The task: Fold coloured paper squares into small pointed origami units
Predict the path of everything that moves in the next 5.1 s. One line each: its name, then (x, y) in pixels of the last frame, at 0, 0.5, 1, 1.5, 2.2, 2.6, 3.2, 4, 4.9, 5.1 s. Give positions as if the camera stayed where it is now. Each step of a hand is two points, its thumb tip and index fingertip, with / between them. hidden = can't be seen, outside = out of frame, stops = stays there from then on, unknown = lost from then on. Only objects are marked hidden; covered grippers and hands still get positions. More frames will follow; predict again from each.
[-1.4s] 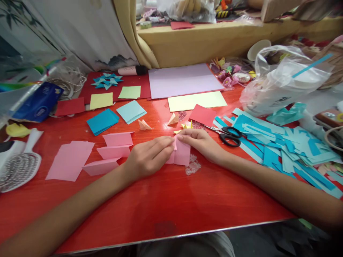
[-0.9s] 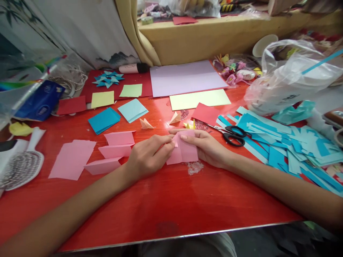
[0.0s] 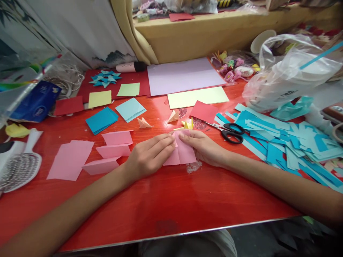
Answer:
pink origami paper square: (180, 148) (182, 146) (179, 152) (180, 152) (181, 141) (179, 142) (178, 140) (180, 154) (179, 149) (178, 150)
left hand: (170, 151)/(176, 148) (172, 150)/(175, 148) (172, 141)/(170, 143) (172, 142)/(168, 147) (170, 138)/(169, 139) (169, 137)/(170, 135) (167, 137)/(170, 131) (172, 141)/(168, 146) (169, 137)/(167, 143) (169, 136)/(168, 142)
right hand: (178, 135)/(169, 136) (177, 142)/(169, 126) (176, 147)/(168, 125) (175, 146)/(168, 127) (180, 134)/(177, 128) (178, 136)/(173, 133) (178, 134)/(177, 144) (175, 148)/(179, 154) (178, 137)/(175, 139) (182, 135)/(172, 132)

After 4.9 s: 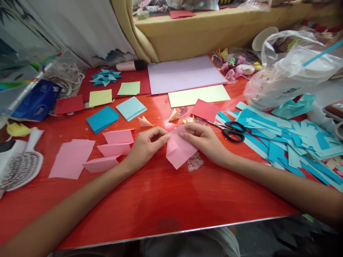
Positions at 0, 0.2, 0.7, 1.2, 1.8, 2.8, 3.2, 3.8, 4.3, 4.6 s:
pink origami paper square: (181, 147) (180, 148) (179, 148) (178, 149) (178, 151) (180, 153) (181, 154) (181, 156) (174, 137) (178, 136)
left hand: (171, 136)/(169, 141) (170, 135)/(169, 141) (169, 134)/(169, 141) (168, 132)/(167, 142) (171, 135)/(166, 145) (172, 138)/(168, 145) (172, 138)/(168, 145) (174, 140)/(170, 146) (162, 128)/(159, 134) (167, 131)/(162, 134)
right hand: (180, 135)/(176, 137) (183, 133)/(173, 130) (184, 135)/(172, 126) (184, 138)/(170, 139) (183, 140)/(172, 140) (176, 140)/(174, 148) (176, 141)/(177, 150) (176, 143)/(180, 151) (182, 123)/(180, 126) (177, 138)/(174, 119)

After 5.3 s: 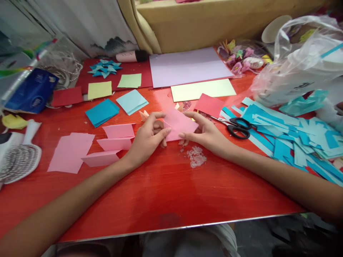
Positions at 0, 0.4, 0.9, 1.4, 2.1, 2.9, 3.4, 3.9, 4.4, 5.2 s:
pink origami paper square: (178, 125) (175, 120) (175, 124) (176, 124) (175, 124) (176, 125) (176, 125) (178, 121) (173, 136) (178, 133)
left hand: (172, 129)/(170, 119) (173, 131)/(174, 126) (174, 130)/(169, 130) (173, 129)/(170, 130) (173, 130)/(170, 132) (173, 131)/(170, 134) (172, 131)/(171, 132) (167, 125)/(165, 117) (165, 126)/(164, 119) (167, 126)/(166, 119)
right hand: (180, 134)/(178, 117) (183, 127)/(180, 116) (179, 130)/(177, 134) (178, 133)/(179, 141) (177, 134)/(179, 143) (172, 142)/(172, 146) (172, 144)/(172, 148) (173, 139)/(176, 147) (177, 134)/(177, 139) (182, 126)/(178, 124)

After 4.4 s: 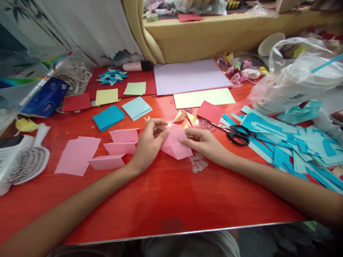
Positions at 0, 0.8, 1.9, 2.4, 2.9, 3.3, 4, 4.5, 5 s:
pink origami paper square: (176, 141) (181, 139) (182, 141) (182, 143) (182, 141) (183, 144) (180, 148) (180, 150) (179, 151)
left hand: (169, 131)/(167, 125) (171, 132)/(170, 125) (172, 128)/(173, 136) (173, 129)/(171, 139) (174, 132)/(174, 137) (175, 134)/(175, 140) (175, 135)/(176, 141) (175, 134)/(173, 143) (177, 137)/(175, 145)
right hand: (180, 140)/(180, 144) (185, 132)/(181, 130) (191, 134)/(179, 132) (190, 136)/(180, 136) (186, 133)/(181, 129) (188, 135)/(180, 133) (188, 140)/(178, 139) (187, 142)/(177, 143) (180, 141)/(181, 144)

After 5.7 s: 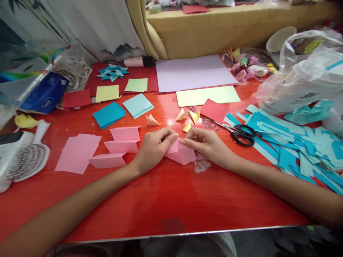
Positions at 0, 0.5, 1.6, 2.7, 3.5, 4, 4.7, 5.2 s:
pink origami paper square: (181, 151) (181, 140) (182, 127) (178, 143) (186, 148) (188, 146) (186, 144) (188, 144)
left hand: (178, 134)/(175, 144) (171, 126)/(168, 137) (179, 133)/(173, 139) (172, 131)/(176, 130) (178, 140)/(183, 137) (181, 143)/(184, 142) (180, 138)/(185, 131) (180, 140)/(187, 136)
right hand: (181, 141)/(188, 145) (189, 128)/(192, 133) (190, 128)/(188, 128) (192, 127)/(186, 126) (187, 132)/(186, 140) (188, 132)/(187, 141) (189, 129)/(186, 136) (190, 129)/(188, 136)

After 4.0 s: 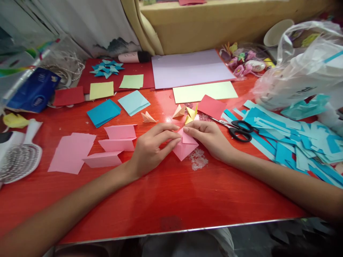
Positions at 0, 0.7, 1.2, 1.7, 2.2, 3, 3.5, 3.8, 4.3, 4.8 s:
pink origami paper square: (184, 143) (183, 140) (185, 141) (184, 143) (185, 142) (183, 145) (183, 132) (180, 131) (173, 130) (176, 132)
left hand: (177, 140)/(181, 139) (176, 135)/(182, 127) (177, 137)/(184, 133) (176, 137)/(184, 135) (177, 137)/(183, 137) (177, 133)/(173, 141) (177, 134)/(174, 124) (174, 130)/(171, 130) (165, 122)/(171, 123) (172, 131)/(179, 113)
right hand: (184, 128)/(184, 138) (185, 125)/(183, 132) (186, 125)/(184, 132) (184, 127)/(184, 135) (184, 127)/(185, 136) (178, 140)/(185, 145) (183, 129)/(185, 135) (184, 129)/(180, 127) (187, 134)/(179, 136) (182, 133)/(180, 121)

